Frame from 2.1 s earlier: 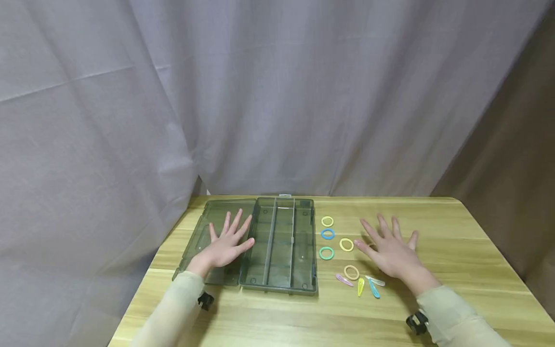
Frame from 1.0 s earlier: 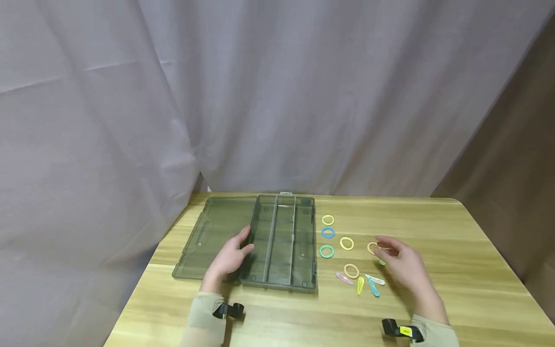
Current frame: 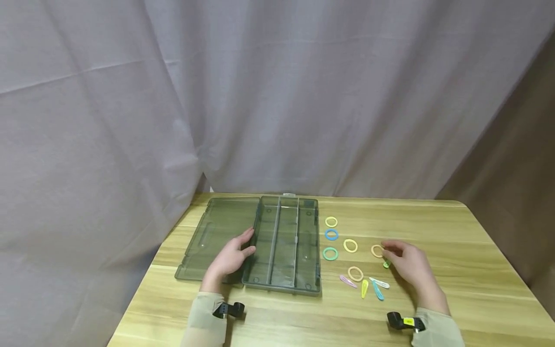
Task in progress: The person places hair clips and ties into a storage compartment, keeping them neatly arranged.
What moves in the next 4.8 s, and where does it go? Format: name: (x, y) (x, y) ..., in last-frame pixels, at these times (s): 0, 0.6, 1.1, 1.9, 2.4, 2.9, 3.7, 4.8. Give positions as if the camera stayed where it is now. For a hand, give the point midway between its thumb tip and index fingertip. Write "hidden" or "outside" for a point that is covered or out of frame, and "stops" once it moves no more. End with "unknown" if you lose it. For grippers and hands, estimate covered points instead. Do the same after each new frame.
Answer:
orange hair tie: (377, 251) (377, 251) (377, 251) (378, 250) (378, 251) (377, 251) (308, 246) (263, 262)
right hand: (390, 246) (390, 245) (386, 243) (388, 244) (386, 244) (386, 245) (315, 238) (267, 256)

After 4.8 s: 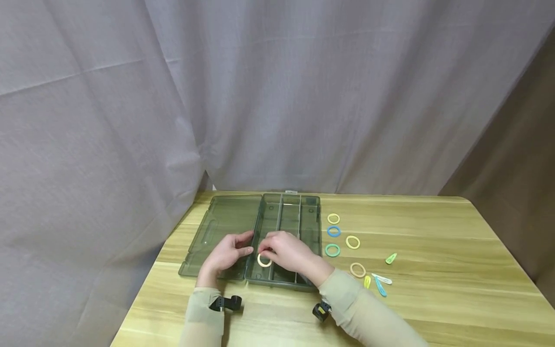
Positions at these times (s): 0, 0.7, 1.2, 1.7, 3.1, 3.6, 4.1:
orange hair tie: (265, 259) (262, 266) (261, 273) stops
right hand: (269, 253) (266, 259) (265, 267) (265, 264) (319, 248) (352, 236) (361, 234)

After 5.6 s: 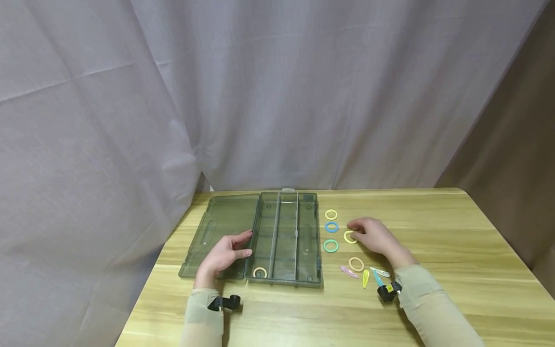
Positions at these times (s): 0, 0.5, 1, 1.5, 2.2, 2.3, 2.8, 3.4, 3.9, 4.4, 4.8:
yellow hair tie: (350, 237) (350, 237) (350, 237) (352, 238) (350, 239) (351, 240) (344, 241) (299, 237) (274, 248) (266, 250) (263, 251)
right hand: (357, 230) (355, 231) (356, 231) (357, 233) (355, 233) (356, 234) (349, 234) (307, 232) (281, 240) (271, 243) (269, 245)

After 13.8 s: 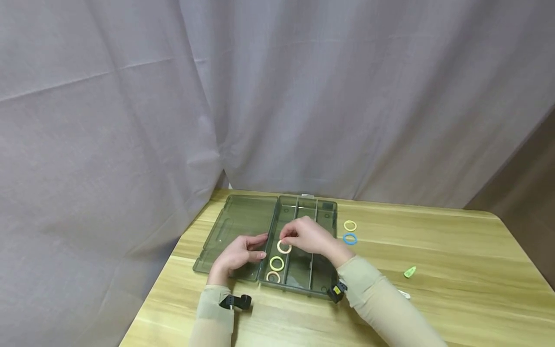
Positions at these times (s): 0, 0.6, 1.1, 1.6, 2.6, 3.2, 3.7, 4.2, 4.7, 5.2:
right hand: (291, 240) (286, 241) (286, 244) (287, 243) (287, 243) (286, 245) (286, 245) (287, 242) (316, 246) (355, 242)

